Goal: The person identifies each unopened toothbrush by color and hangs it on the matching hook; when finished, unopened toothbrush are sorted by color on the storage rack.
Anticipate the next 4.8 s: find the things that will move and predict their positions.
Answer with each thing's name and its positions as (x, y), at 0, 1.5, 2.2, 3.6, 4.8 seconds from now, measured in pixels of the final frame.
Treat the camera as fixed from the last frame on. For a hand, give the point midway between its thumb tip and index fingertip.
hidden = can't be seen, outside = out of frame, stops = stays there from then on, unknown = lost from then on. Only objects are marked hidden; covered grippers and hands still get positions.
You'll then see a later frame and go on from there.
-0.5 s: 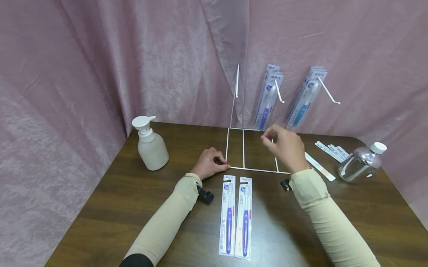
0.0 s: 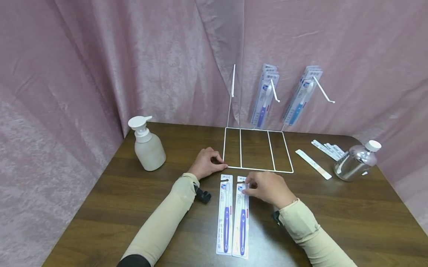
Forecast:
packaged purple toothbrush: (241, 217) (264, 163) (270, 133) (264, 105) (265, 106)
right hand: (243, 187) (265, 141) (274, 113) (260, 117) (226, 186)

